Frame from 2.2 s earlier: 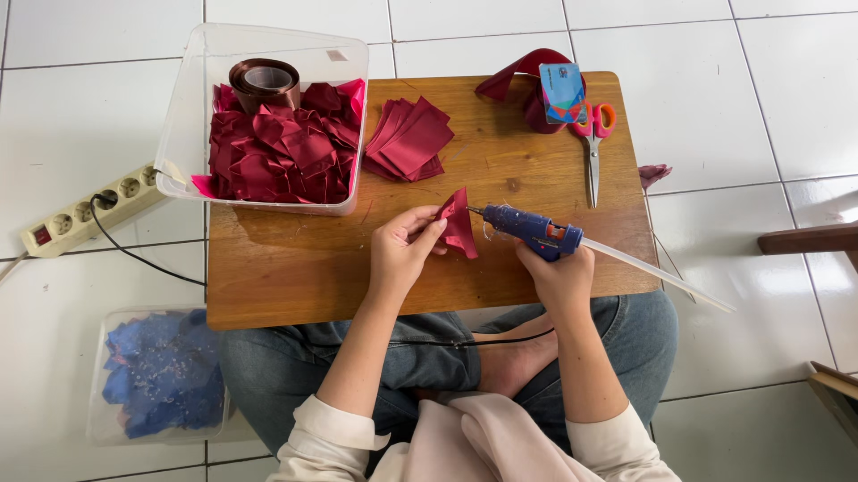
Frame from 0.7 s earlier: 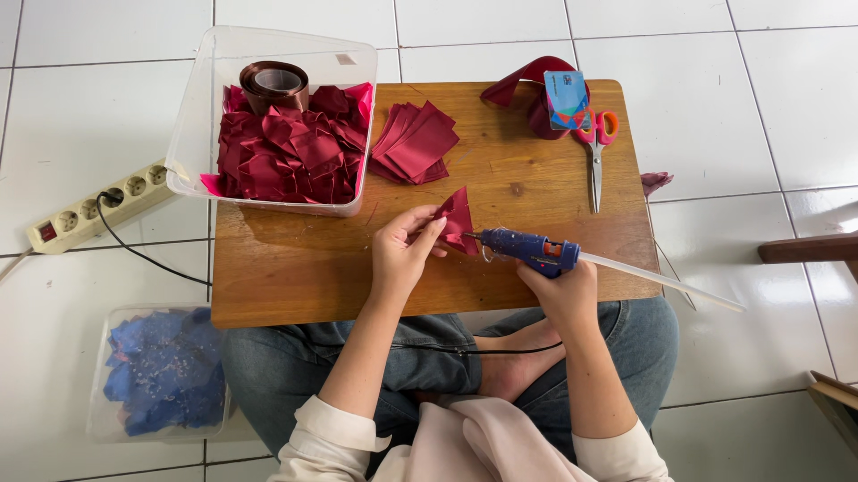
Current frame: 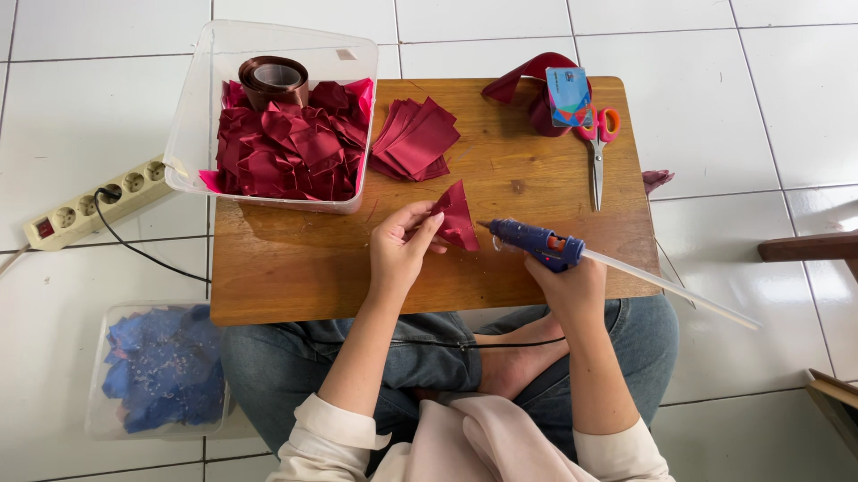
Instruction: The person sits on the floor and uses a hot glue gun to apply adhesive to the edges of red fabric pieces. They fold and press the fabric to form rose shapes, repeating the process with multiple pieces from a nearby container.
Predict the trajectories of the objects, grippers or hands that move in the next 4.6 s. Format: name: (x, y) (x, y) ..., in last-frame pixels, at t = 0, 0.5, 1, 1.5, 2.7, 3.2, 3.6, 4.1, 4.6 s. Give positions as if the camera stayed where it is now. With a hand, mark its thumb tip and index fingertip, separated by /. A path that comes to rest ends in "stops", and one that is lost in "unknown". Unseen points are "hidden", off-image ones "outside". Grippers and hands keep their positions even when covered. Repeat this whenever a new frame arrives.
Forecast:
blue hot glue gun: (539, 242) (552, 205) stops
red satin fabric piece: (454, 217) (456, 217) (457, 215) (460, 210) (460, 202) (463, 199) (461, 198) (459, 206) (458, 210)
left hand: (440, 216)/(441, 206) (443, 217)/(442, 206) (442, 216)/(442, 204) (437, 222)/(424, 187) (464, 232)/(469, 226) (467, 232)/(466, 228) (461, 227)/(454, 224) (458, 225)/(438, 216) (455, 224)/(419, 208)
right hand: (521, 254)/(553, 276) (529, 216)/(558, 220) (522, 256)/(536, 273) (479, 239)/(506, 231) (481, 237)/(491, 224) (478, 232)/(486, 230) (469, 225)/(480, 230) (459, 225)/(483, 223) (457, 229)/(485, 211)

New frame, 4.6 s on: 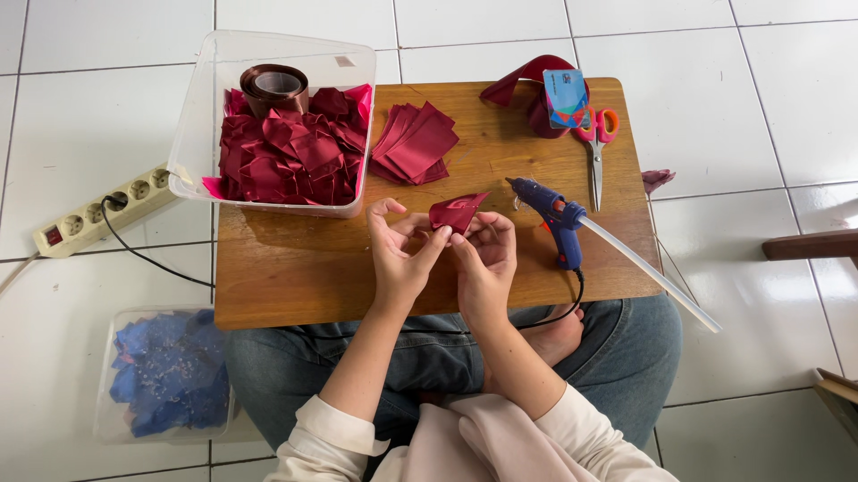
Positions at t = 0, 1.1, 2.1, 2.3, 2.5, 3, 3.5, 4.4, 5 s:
red satin fabric piece: (456, 213) (473, 263) (485, 212) (484, 212) (488, 211) (483, 216) (481, 221) (478, 219) (472, 233)
left hand: (452, 227)/(417, 212) (454, 253)/(431, 183) (469, 239)/(474, 239) (468, 241)/(473, 239) (473, 239)/(474, 237) (472, 244)/(465, 233) (472, 243)/(448, 207) (475, 237)/(439, 187) (468, 224)/(467, 214)
right hand: (455, 233)/(483, 214) (547, 230)/(474, 242) (488, 239)/(494, 224) (484, 241)/(491, 233) (479, 240)/(486, 235) (480, 237)/(489, 237) (480, 237)/(495, 241) (482, 235)/(509, 212) (473, 249)/(495, 215)

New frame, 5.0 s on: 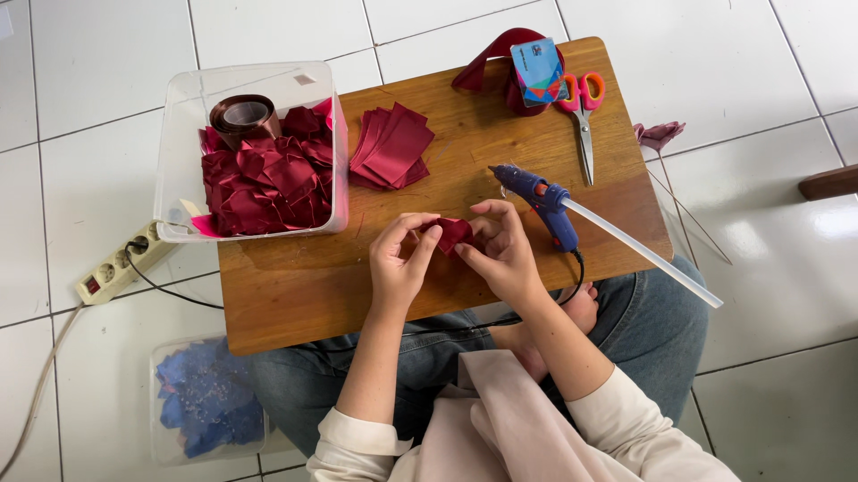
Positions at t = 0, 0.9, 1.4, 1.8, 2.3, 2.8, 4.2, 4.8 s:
red satin fabric piece: (449, 233) (448, 224) (446, 222) (252, 171) hidden hidden hidden hidden
red satin fabric piece: (398, 149) (398, 149) (398, 149) (398, 149) (398, 149) (392, 138) (445, 223) (421, 224)
left hand: (441, 226)/(439, 215) (429, 224)/(433, 232) (428, 222)/(427, 225) (229, 184)/(218, 182) (395, 190)/(400, 176) (406, 167)/(405, 157) (413, 237)/(410, 205) (410, 218)/(410, 213)
right hand: (455, 248)/(473, 210) (465, 225)/(464, 229) (464, 224)/(461, 229) (485, 214)/(463, 213) (468, 223)/(460, 217) (482, 219)/(477, 238) (461, 233)/(458, 227) (535, 230)/(576, 219)

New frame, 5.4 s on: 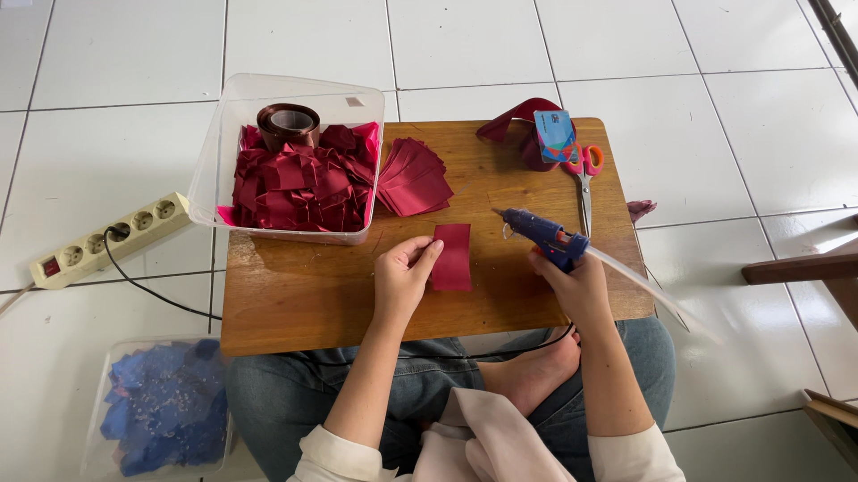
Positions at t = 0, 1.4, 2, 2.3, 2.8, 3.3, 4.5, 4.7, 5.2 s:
blue hot glue gun: (544, 234) (535, 253) (527, 269) (525, 270) (542, 242) (543, 233) stops
red satin fabric piece: (450, 256) (441, 247) (435, 242) (433, 241) (436, 243) (439, 246) (464, 236) stops
left hand: (439, 245)/(439, 244) (425, 238)/(428, 238) (419, 237)/(422, 235) (416, 237)/(419, 237) (417, 237)/(420, 235) (422, 239)/(425, 239) (459, 264)/(446, 230) (456, 264)/(451, 259) (464, 268)/(458, 250)
right hand: (528, 257)/(537, 265) (515, 265)/(535, 276) (514, 279)/(532, 296) (515, 283)/(536, 298) (520, 257)/(551, 251) (540, 276)/(578, 286) (478, 262)/(476, 257) (480, 259)/(478, 255) (473, 258)/(478, 254)

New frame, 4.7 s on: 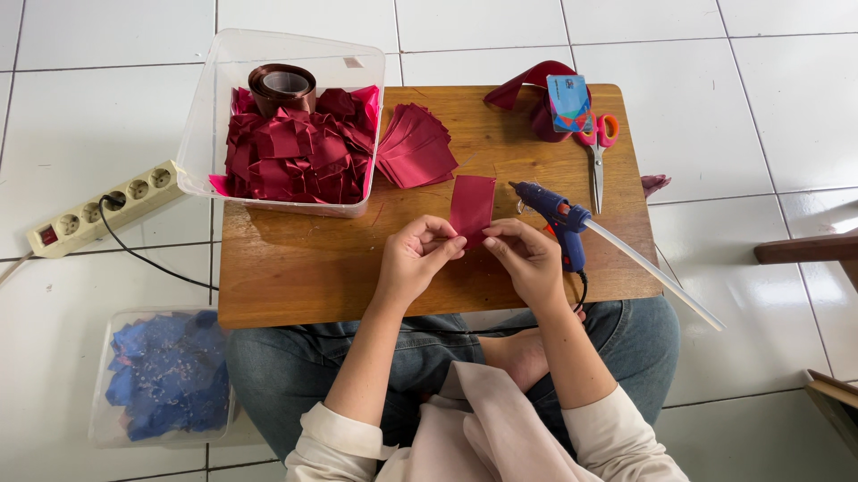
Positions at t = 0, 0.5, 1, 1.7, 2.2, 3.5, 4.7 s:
red satin fabric piece: (471, 209) (474, 208) (473, 211) (472, 210) (473, 210) (446, 230) (454, 260)
left hand: (461, 241)/(456, 236) (469, 245)/(463, 226) (462, 247)/(461, 228) (462, 246)/(463, 226) (464, 242)/(463, 224) (440, 221)/(441, 219) (448, 234)/(455, 238)
right hand: (486, 237)/(484, 233) (479, 235)/(484, 231) (472, 231)/(480, 231) (470, 231)/(480, 231) (477, 232)/(486, 223) (457, 255)/(461, 257) (477, 245)/(466, 238)

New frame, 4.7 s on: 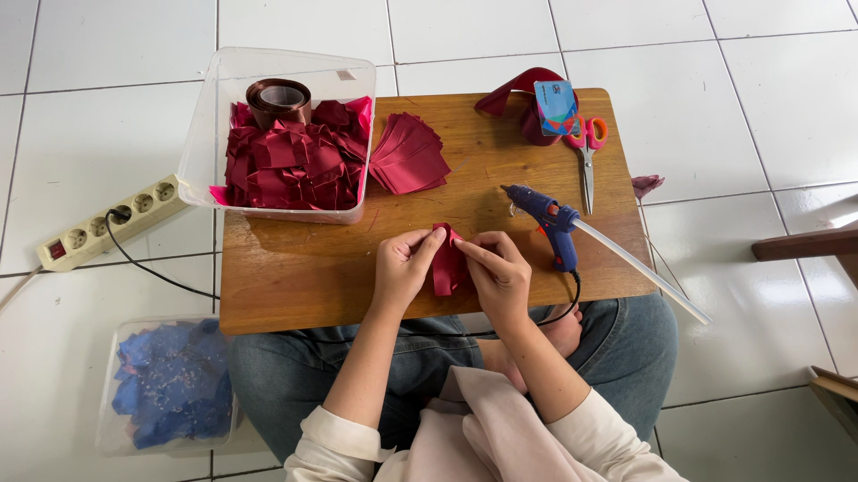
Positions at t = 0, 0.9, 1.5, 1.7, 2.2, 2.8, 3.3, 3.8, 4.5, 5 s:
red satin fabric piece: (446, 261) (448, 264) (448, 270) (448, 269) (451, 271) (456, 246) (464, 252) (447, 232) stops
left hand: (441, 236)/(448, 240) (443, 232)/(449, 243) (456, 241)/(455, 245) (457, 242)/(454, 247) (460, 242)/(459, 248) (462, 241)/(459, 216) (470, 267)/(460, 211) (441, 234)/(435, 220) stops
right hand: (468, 245)/(455, 239) (478, 251)/(453, 246) (458, 252)/(462, 256) (457, 256)/(462, 259) (460, 255)/(465, 263) (469, 243)/(467, 252) (474, 247)/(482, 225) (508, 262)/(512, 239) (610, 257)/(632, 250) (614, 256)/(622, 240)

